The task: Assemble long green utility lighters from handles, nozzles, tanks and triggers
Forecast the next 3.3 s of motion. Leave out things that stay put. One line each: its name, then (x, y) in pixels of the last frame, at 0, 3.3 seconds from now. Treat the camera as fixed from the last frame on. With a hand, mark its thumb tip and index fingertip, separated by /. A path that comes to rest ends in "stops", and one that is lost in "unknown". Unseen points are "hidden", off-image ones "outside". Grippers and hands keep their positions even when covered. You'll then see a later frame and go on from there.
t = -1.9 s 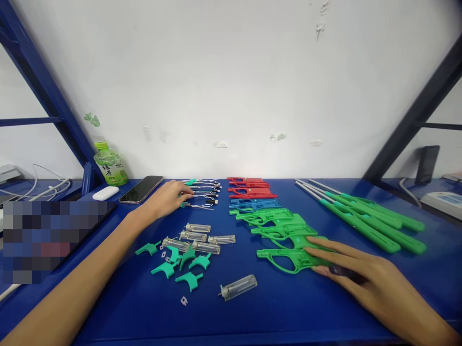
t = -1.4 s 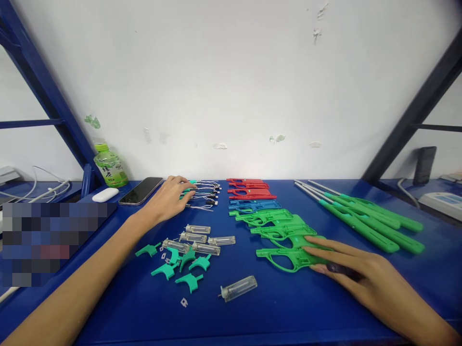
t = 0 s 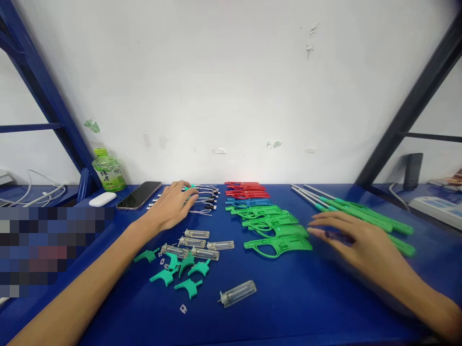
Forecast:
right hand: (314, 231)/(308, 227) (251, 189)/(249, 183)

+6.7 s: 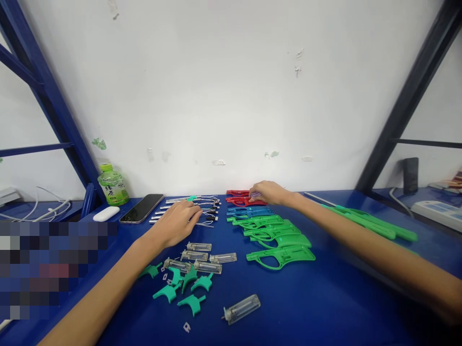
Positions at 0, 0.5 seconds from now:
right hand: (251, 201)/(248, 194) (257, 212)/(253, 204)

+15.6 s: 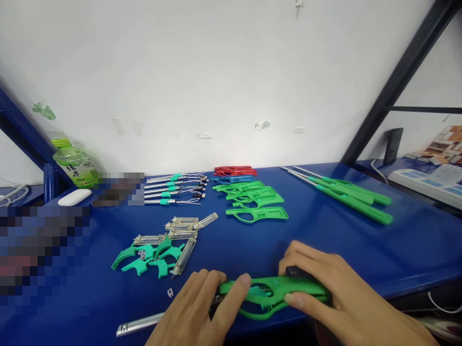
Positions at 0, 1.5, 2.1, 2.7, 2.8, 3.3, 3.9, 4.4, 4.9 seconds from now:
green handle base shell: (269, 306) (259, 283) (266, 292) (260, 291) (260, 291) (271, 294) (269, 290) (264, 294) (262, 293)
green handle cover shell: (274, 291) (285, 242) stops
metal nozzle with teal collar: (155, 320) (175, 295) (162, 301) (177, 294) (177, 294) (173, 293) (171, 295) (170, 296) (175, 295)
clear fuel tank: hidden (277, 275) (280, 283) (279, 282) (279, 282) (281, 278) (304, 267) (276, 285) (263, 260)
teal trigger: hidden (247, 283) (249, 291) (137, 280) stops
right hand: (285, 294)/(281, 288) (287, 283)/(270, 269) (315, 276)/(275, 274) (314, 280)/(277, 276) (314, 282)/(279, 277) (319, 282)/(282, 268) (327, 277)/(308, 265) (307, 285)/(282, 276) (280, 266)/(266, 257)

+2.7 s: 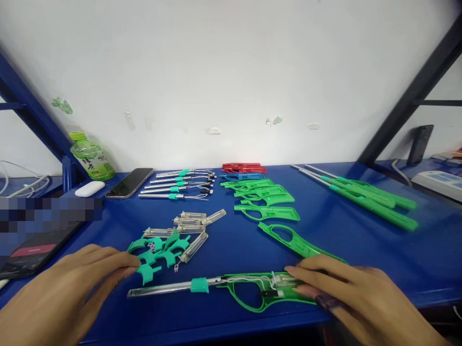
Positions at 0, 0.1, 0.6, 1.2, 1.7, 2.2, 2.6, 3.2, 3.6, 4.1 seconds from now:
green handle base shell: (267, 290) (268, 290) (280, 294) (278, 290) (273, 294) stops
clear fuel tank: (289, 283) (288, 282) (290, 278) (317, 270) (286, 286) (274, 260) (246, 256) (218, 245) stops
left hand: (118, 265)/(135, 264) (129, 266)/(140, 265) (248, 285)/(266, 270) (246, 283)/(264, 273) (247, 293)/(262, 286) (177, 234)/(176, 240) (159, 232)/(159, 240) (203, 281)/(216, 273) (200, 283)/(218, 281) (205, 286)/(231, 279)
right hand: (326, 284)/(286, 277) (326, 285)/(288, 278) (332, 286)/(292, 269) (341, 282)/(321, 268) (319, 289)/(293, 278) (292, 267)/(276, 257) (270, 244)/(248, 255) (281, 306)/(269, 270) (295, 292)/(265, 275) (293, 293)/(265, 276)

